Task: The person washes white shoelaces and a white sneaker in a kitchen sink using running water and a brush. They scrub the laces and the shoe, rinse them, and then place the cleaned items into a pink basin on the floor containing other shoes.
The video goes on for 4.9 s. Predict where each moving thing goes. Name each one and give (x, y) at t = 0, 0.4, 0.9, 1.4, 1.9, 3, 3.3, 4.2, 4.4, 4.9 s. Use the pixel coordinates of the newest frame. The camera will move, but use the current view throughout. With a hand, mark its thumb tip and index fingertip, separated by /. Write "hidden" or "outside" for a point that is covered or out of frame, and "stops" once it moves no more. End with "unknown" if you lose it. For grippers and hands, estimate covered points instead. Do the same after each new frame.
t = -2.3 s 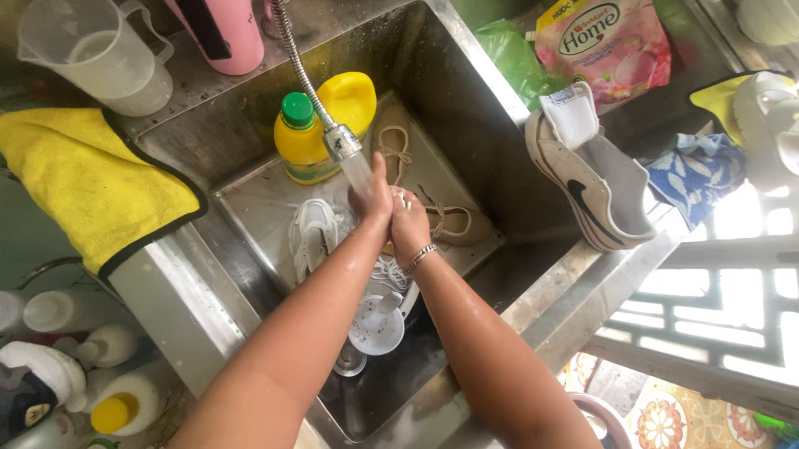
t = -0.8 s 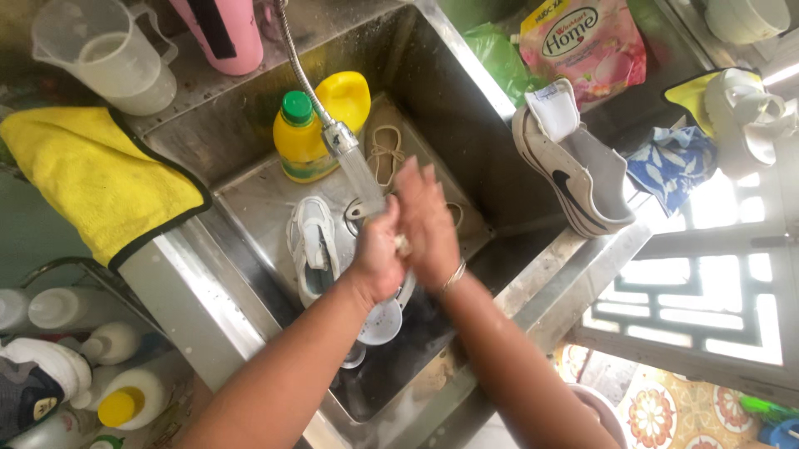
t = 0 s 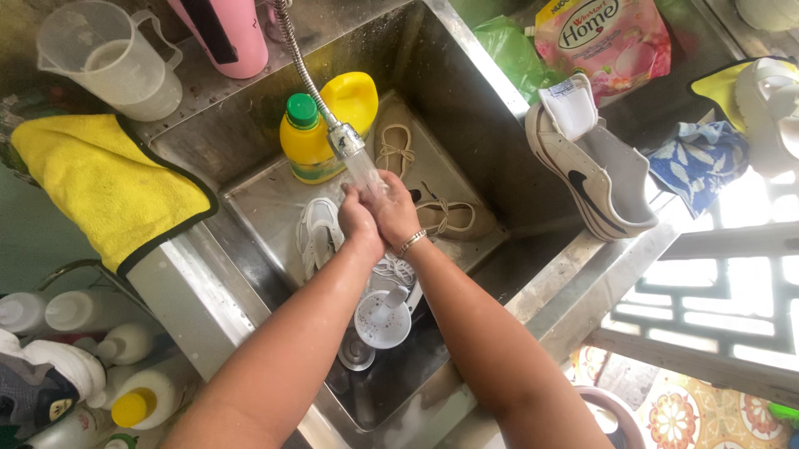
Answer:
white shoelace: hidden hidden (375, 197) (376, 187) hidden (392, 182) hidden hidden hidden hidden
left hand: (346, 183)/(370, 176) (355, 189)/(382, 193) (345, 184)/(383, 180) (337, 182)/(372, 177) (375, 182)/(386, 181) (355, 173)/(386, 165) (338, 181)/(369, 174) (389, 177)/(398, 178) (394, 172)/(401, 185) (405, 183)/(410, 196)
right hand: (368, 185)/(368, 177) (358, 199)/(358, 194) (382, 168)/(373, 177) (370, 182)/(367, 174) (379, 175)/(379, 169) (390, 172)/(378, 178) (382, 176)/(374, 187) (404, 160)/(392, 159) (409, 163)/(387, 165) (430, 163)/(399, 173)

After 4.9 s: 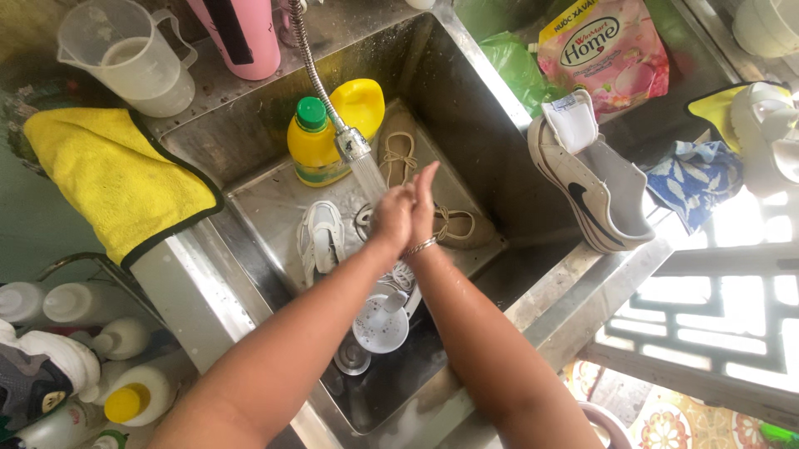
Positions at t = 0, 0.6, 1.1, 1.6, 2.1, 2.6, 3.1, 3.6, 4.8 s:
left hand: (413, 188)/(416, 202) (364, 170)/(368, 172) (385, 185)/(406, 189) (380, 179)/(388, 187) (400, 187)/(408, 174) (357, 178)/(401, 181) (386, 183)/(396, 180) (391, 173)/(402, 192) (396, 201)/(401, 197)
right hand: (437, 171)/(406, 179) (386, 192)/(374, 180) (402, 170)/(393, 194) (385, 196)/(376, 189) (422, 174)/(410, 168) (403, 176)/(391, 172) (405, 174)/(387, 171) (411, 176)/(388, 176) (414, 167)/(393, 194)

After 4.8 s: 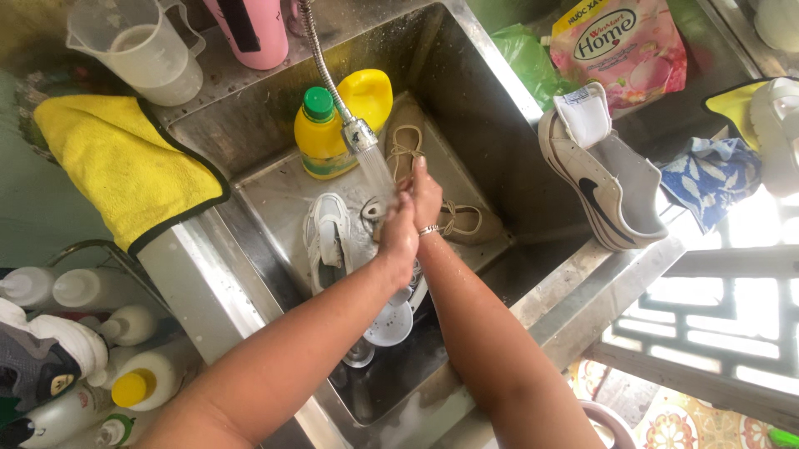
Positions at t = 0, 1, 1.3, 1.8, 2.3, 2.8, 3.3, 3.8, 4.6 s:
white shoelace: hidden hidden hidden (395, 190) (389, 192) (395, 195) (402, 198) (417, 166) (424, 172)
left hand: (401, 194)/(406, 189) (390, 173)/(397, 175) (372, 167)/(382, 164) (380, 168)/(388, 169) (353, 164)/(387, 154) (407, 176)/(418, 169) (382, 158)/(395, 180) (350, 141)/(427, 134) (383, 151)/(426, 141)
right hand: (420, 159)/(398, 186) (378, 186)/(382, 168) (366, 197)/(371, 183) (395, 181)/(383, 173) (404, 171)/(388, 194) (418, 162)/(420, 150) (444, 160)/(398, 153) (495, 160)/(434, 138) (476, 163)/(462, 140)

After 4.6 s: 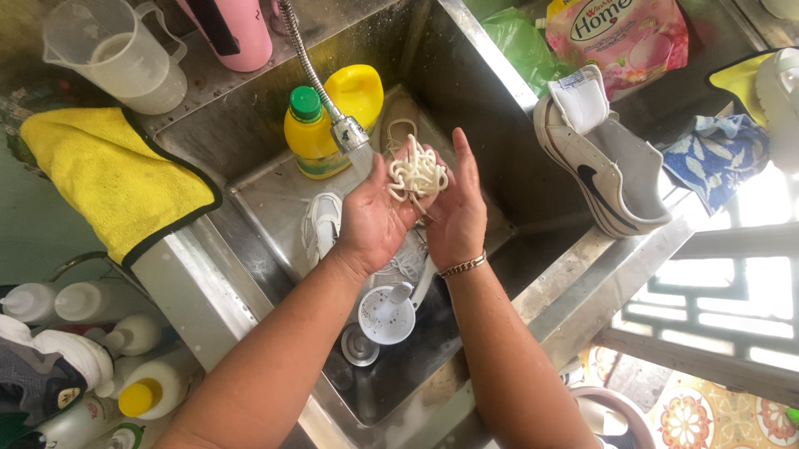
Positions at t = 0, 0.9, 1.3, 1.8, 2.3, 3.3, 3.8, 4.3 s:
white shoelace: (416, 173) (403, 188) (419, 192) (402, 181) (383, 174) (400, 192) (382, 178) (375, 187)
white scrub brush: (424, 279) (424, 279) (424, 279) (424, 279) (424, 279) (424, 279) (417, 268) (373, 298)
left hand: (372, 154)/(416, 141) (394, 149)/(380, 142) (431, 179)/(433, 184) (417, 169)/(420, 169) (388, 146)/(395, 142) (410, 175)/(413, 174) (377, 154)/(388, 153) (376, 156)/(386, 158)
right hand: (468, 162)/(454, 137) (436, 167)/(438, 164) (442, 162)/(444, 160) (432, 165)/(432, 154) (420, 174)/(410, 153) (430, 170)/(425, 174) (406, 251)/(412, 246) (419, 316)/(414, 311)

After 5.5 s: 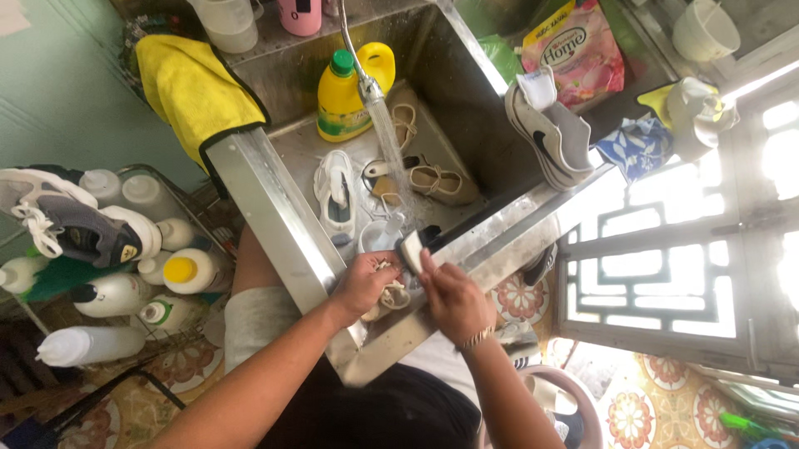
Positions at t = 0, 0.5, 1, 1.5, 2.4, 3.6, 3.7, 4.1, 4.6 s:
white shoelace: (391, 287) (389, 293) (389, 290) (394, 288) (403, 286) (409, 280) (408, 295) (404, 279) (395, 268)
white scrub brush: (411, 252) (419, 250) (428, 256) (456, 243) (439, 248) (438, 258) (421, 272) (435, 253) (430, 261)
left hand: (402, 265)/(413, 262) (397, 275)/(416, 258) (399, 263)/(398, 247) (402, 285)/(402, 265) (404, 278)/(408, 249) (407, 266)/(406, 220) (409, 266)/(410, 221) (401, 271)/(407, 220) (402, 272)/(403, 207)
right hand: (425, 281)/(422, 256) (427, 273)/(431, 246) (406, 287)/(414, 263) (433, 272)/(453, 249) (420, 282)/(435, 254) (439, 284)/(439, 255) (434, 291)/(429, 263) (438, 282)/(437, 253) (434, 289)/(433, 256)

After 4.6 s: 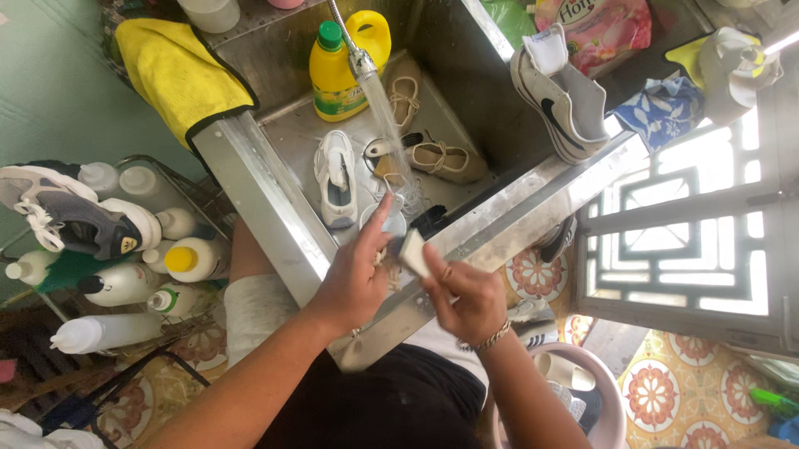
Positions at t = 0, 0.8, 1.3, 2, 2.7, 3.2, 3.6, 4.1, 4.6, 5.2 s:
white shoelace: (381, 259) (386, 288) (387, 306) (383, 297) (382, 301) (381, 302) (382, 306) (381, 297) stops
white scrub brush: (411, 253) (407, 260) (401, 277) (427, 252) (400, 267) (419, 259) (395, 272) (412, 258) (418, 254) (422, 254)
left hand: (389, 263)/(388, 194) (396, 271)/(404, 225) (400, 279)/(409, 238) (397, 273)/(412, 237) (392, 275)/(409, 237) (390, 274)/(406, 238) (393, 274)/(403, 241) (389, 281)/(405, 237) stops
right hand: (424, 280)/(422, 246) (424, 283)/(421, 254) (425, 294)/(420, 262) (430, 278)/(428, 246) (422, 286)/(420, 254) (425, 286)/(422, 254) (420, 289)/(414, 254) (425, 280)/(418, 255) (422, 278)/(419, 245) (428, 279)/(425, 245)

